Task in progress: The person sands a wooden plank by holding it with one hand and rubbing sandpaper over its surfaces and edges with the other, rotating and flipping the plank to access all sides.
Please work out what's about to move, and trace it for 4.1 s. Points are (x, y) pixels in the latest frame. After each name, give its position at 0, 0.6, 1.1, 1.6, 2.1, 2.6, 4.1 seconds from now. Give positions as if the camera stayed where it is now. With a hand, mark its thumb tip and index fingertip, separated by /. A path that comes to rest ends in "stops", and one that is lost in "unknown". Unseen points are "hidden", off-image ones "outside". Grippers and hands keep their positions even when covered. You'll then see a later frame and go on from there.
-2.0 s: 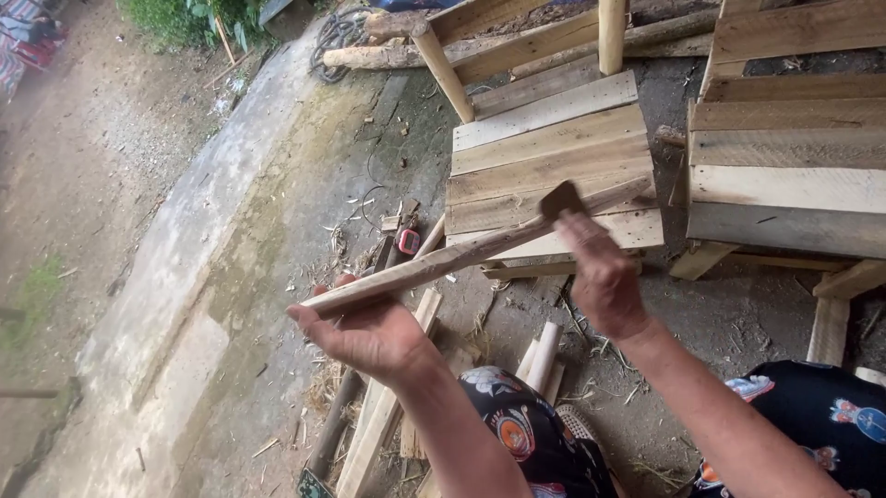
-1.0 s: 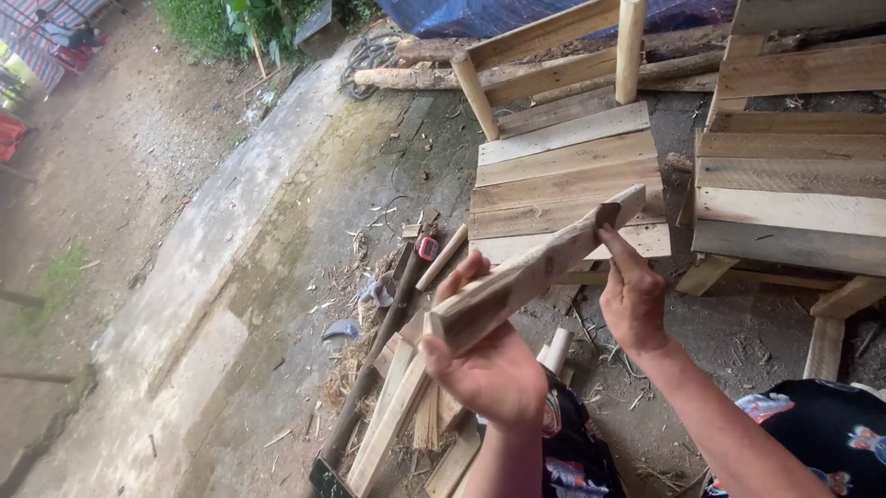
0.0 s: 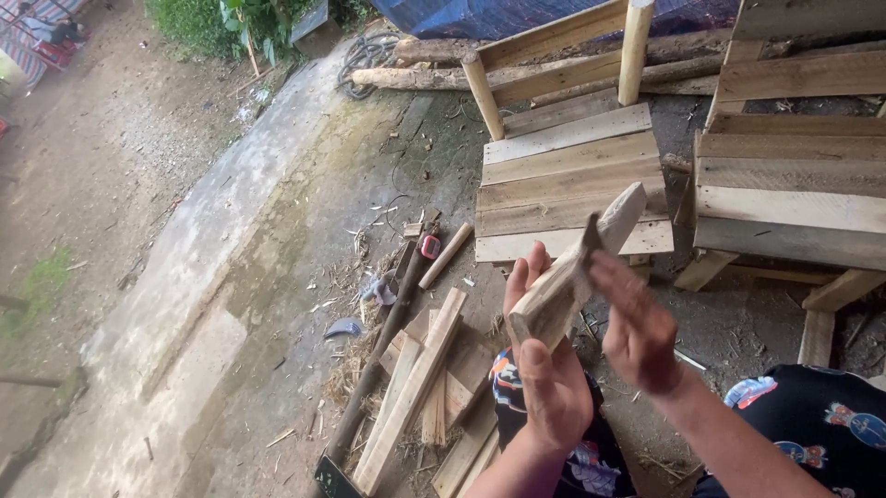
thick wooden plank with dark streaks: (577, 268) (580, 274) (540, 284) (671, 313) (690, 299) (619, 304) (514, 271)
reddish-brown sandpaper piece: (590, 242) (627, 228) (609, 300) (560, 341) (579, 329) (550, 363) (547, 222)
left hand: (535, 344)/(522, 262) (604, 339)/(520, 264) (508, 292)/(483, 279) (808, 349)/(836, 252) (487, 286)/(435, 273) (396, 301)/(414, 301) (455, 320)/(434, 311)
right hand: (608, 290)/(597, 271) (638, 273)/(630, 240) (635, 303)/(628, 246) (589, 332)/(585, 282) (607, 319)/(610, 269) (582, 348)/(568, 318) (568, 255)/(546, 246)

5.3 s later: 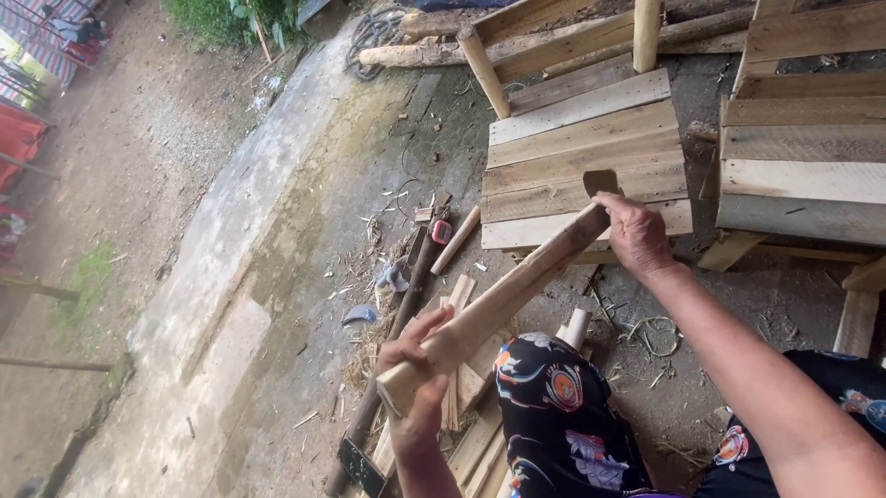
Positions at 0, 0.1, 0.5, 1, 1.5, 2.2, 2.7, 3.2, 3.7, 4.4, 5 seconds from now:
thick wooden plank with dark streaks: (504, 300) (507, 301) (504, 298) (486, 288) (477, 297) (430, 346) (438, 391) (450, 391) stops
thin pale wooden plank: (432, 362) (432, 362) (432, 362) (432, 362) (432, 362) (432, 362) (432, 362) (432, 362) (432, 362) (391, 363) (461, 301)
reddish-brown sandpaper piece: (601, 184) (616, 178) (629, 189) (521, 231) (623, 206) (599, 266) (609, 266) (616, 267) (627, 273) (640, 276) (662, 252)
left hand: (446, 379)/(426, 361) (453, 391)/(432, 365) (455, 385)/(430, 364) (434, 365)/(410, 348) (433, 371)/(409, 355) (363, 436)/(354, 423) (388, 480)/(391, 466) (403, 459)/(415, 466) (419, 400)/(398, 393) (414, 416)/(396, 405) (473, 387)/(485, 384)
right hand: (611, 205)/(596, 199) (622, 199)/(607, 192) (630, 203)/(618, 199) (539, 262)/(521, 252) (621, 219)/(610, 220) (625, 270)/(607, 255) (635, 267)/(615, 253) (643, 269)/(626, 252) (652, 273)/(636, 254) (668, 270)/(659, 247) (701, 232)/(693, 218)

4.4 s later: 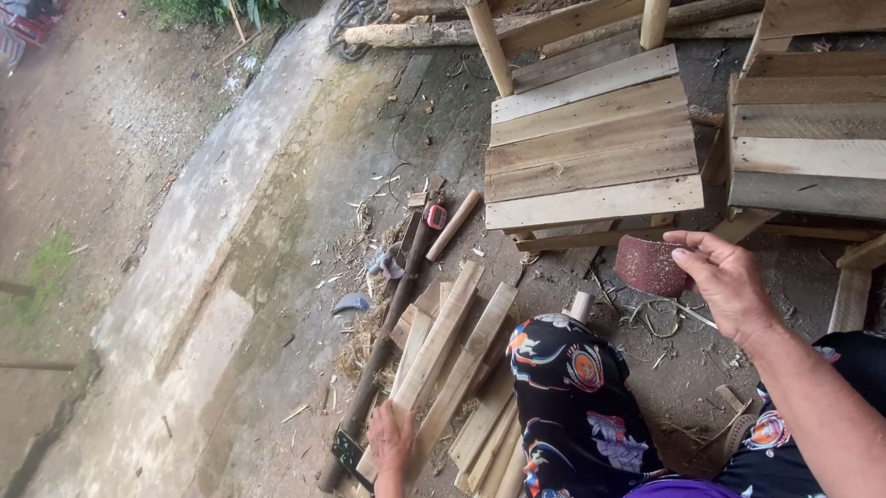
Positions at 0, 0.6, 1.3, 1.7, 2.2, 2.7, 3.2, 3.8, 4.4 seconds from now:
thin pale wooden plank: (422, 362) (511, 296) (664, 275) (655, 264) (624, 262) (643, 258) (723, 213) (763, 205) (775, 198)
reddish-brown sandpaper piece: (651, 266) (680, 241) (702, 210) (621, 239) (558, 274) (627, 177) (614, 176) (625, 165) (647, 147)
left hand: (412, 411)/(393, 401) (484, 383)/(495, 379) (578, 309)/(622, 323) (474, 353)/(533, 319) (511, 366)/(500, 307) (519, 382)/(501, 307) (521, 376)/(498, 301) (535, 393)/(507, 303) (534, 391)/(503, 304)
right hand: (680, 259)/(670, 237) (722, 220)/(713, 207) (725, 231)/(728, 218) (643, 273)/(630, 255) (592, 307)/(564, 297) (640, 197)/(626, 190) (634, 187)/(618, 192) (638, 185)/(632, 191) (657, 168)/(641, 159)

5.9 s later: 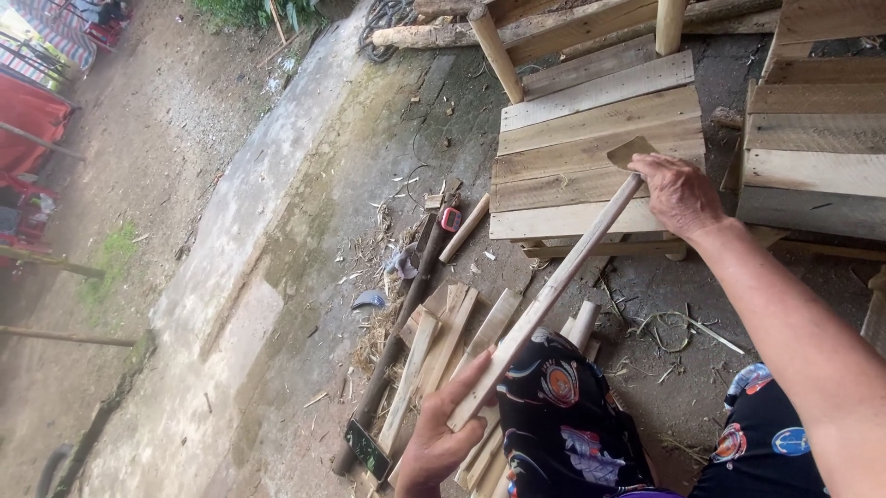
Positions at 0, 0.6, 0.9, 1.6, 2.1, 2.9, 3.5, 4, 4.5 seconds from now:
thin pale wooden plank: (551, 292) (547, 289) (542, 276) (545, 282) (554, 291) (551, 301) (544, 278) (544, 281) (554, 277)
reddish-brown sandpaper piece: (631, 154) (609, 178) (493, 314) (627, 156) (633, 172) (597, 221) (596, 206) (653, 163) (523, 276)
left hand: (477, 433)/(493, 354) (490, 405)/(489, 358) (470, 389)/(471, 346) (474, 397)/(475, 356) (498, 413)/(497, 370) (484, 409)/(431, 370) (459, 375)/(423, 355) (465, 373)/(432, 354) (478, 378)/(449, 364)
right hand: (648, 167)/(635, 168) (629, 189)/(606, 190) (535, 333)/(504, 331) (643, 174)/(632, 167) (646, 180)/(646, 204) (605, 239)/(604, 250) (628, 227)/(601, 220) (662, 186)/(652, 173) (559, 301)/(534, 293)

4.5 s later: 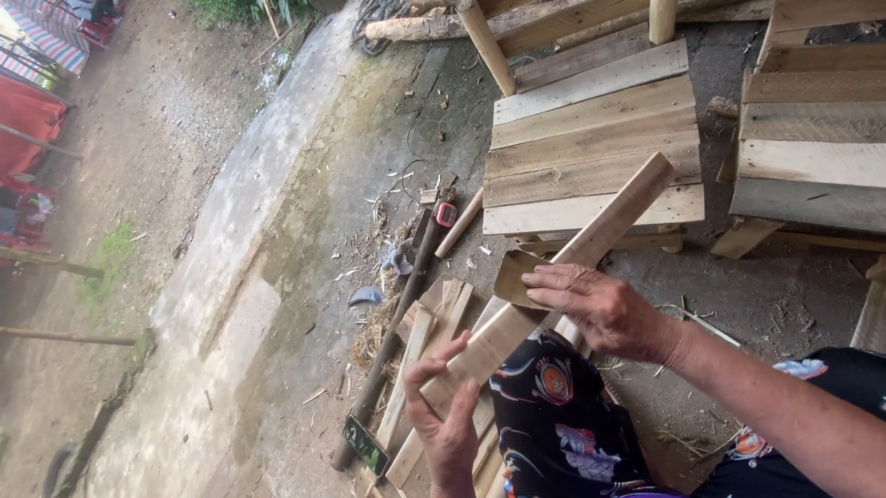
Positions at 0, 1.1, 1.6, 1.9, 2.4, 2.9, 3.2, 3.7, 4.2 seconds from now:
thin pale wooden plank: (551, 281) (548, 291) (544, 292) (547, 301) (545, 292) (541, 298) (544, 294) (535, 291) (530, 287)
reddish-brown sandpaper piece: (521, 278) (551, 229) (600, 192) (638, 156) (560, 226) (616, 165) (641, 146) (504, 273) (564, 200)
left hand: (475, 385)/(445, 371) (480, 402)/(457, 384) (467, 405)/(455, 395) (474, 410)/(467, 405) (472, 403)/(461, 394) (470, 408)/(458, 398) (471, 410)/(462, 399) (462, 401)/(450, 387) (453, 400)/(432, 376)
right hand: (558, 304)/(532, 295) (600, 249)/(571, 243) (635, 219)/(611, 207) (660, 181)/(647, 167) (595, 248)/(573, 243) (640, 183)/(629, 175) (661, 167)/(650, 151) (554, 299)/(520, 289) (604, 235)/(574, 216)

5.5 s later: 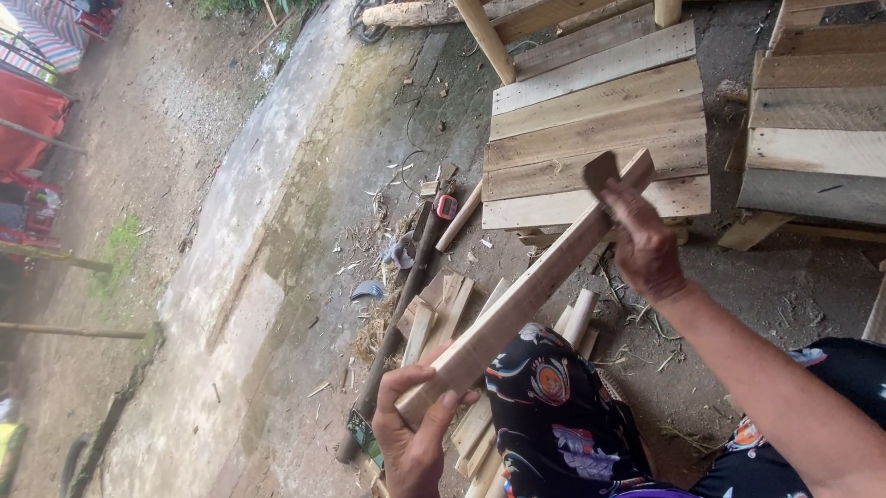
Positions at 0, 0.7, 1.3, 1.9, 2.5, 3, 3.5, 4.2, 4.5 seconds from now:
reddish-brown sandpaper piece: (601, 174) (604, 195) (605, 178) (609, 193) (588, 188) (637, 173) (531, 258) (652, 161) (686, 179)
left hand: (456, 399)/(431, 376) (442, 393)/(418, 368) (438, 391)/(415, 364) (430, 387)/(401, 365) (434, 387)/(406, 365) (441, 387)/(411, 367) (433, 377)/(407, 356) (441, 388)/(421, 357) (446, 407)/(421, 381)
right hand: (632, 218)/(606, 192) (612, 229)/(607, 211) (623, 204)/(611, 195) (616, 215)/(614, 206) (610, 212)/(600, 204) (644, 195)/(642, 188) (567, 287)/(549, 272) (672, 185)/(663, 170) (720, 184)/(711, 169)

